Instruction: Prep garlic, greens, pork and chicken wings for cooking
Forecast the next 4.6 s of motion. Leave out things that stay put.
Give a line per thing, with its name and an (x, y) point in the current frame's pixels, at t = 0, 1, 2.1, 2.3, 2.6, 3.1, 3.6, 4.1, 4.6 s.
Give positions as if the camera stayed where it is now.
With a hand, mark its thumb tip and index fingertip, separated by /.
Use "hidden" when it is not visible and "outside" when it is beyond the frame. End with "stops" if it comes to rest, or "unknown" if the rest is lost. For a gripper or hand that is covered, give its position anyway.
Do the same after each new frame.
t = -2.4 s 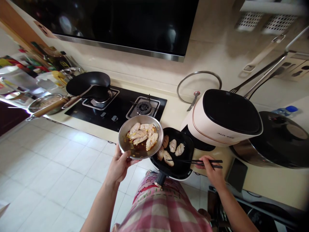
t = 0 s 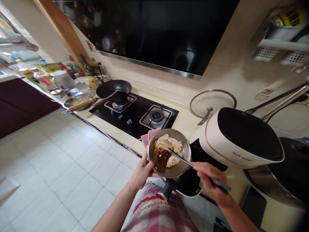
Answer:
steel bowl of marinated wings: (169, 153) (170, 150) (170, 149) (170, 150) (167, 148) (153, 142) stops
pair of black chopsticks: (192, 166) (192, 177) (206, 167) (205, 167) (206, 167) (223, 186) (210, 174) (212, 183) (206, 173)
scored chicken wing: hidden hidden (174, 152) (174, 152) (175, 150) (188, 169) (186, 174) stops
left hand: (159, 161)/(149, 146) (160, 158)/(150, 142) (160, 157)/(150, 143) (161, 157)/(150, 143) (160, 157)/(150, 142) (146, 155)/(139, 140) stops
right hand: (198, 172)/(192, 169) (202, 181)/(196, 179) (229, 171)/(219, 171) (227, 171)/(218, 171) (231, 173)/(221, 173) (247, 188)/(239, 190) (217, 167)/(214, 172) (215, 179)/(212, 183) (210, 171)/(206, 172)

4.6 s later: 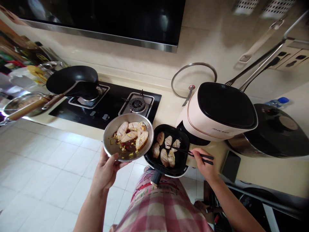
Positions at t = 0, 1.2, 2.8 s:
steel bowl of marinated wings: (128, 137) (127, 136) (288, 189)
pair of black chopsticks: (190, 153) (186, 170) outside
left hand: (122, 153)/(112, 139) (121, 153)/(111, 139) (278, 190)/(258, 165)
right hand: (193, 151)/(190, 152) (187, 171)/(184, 173) outside

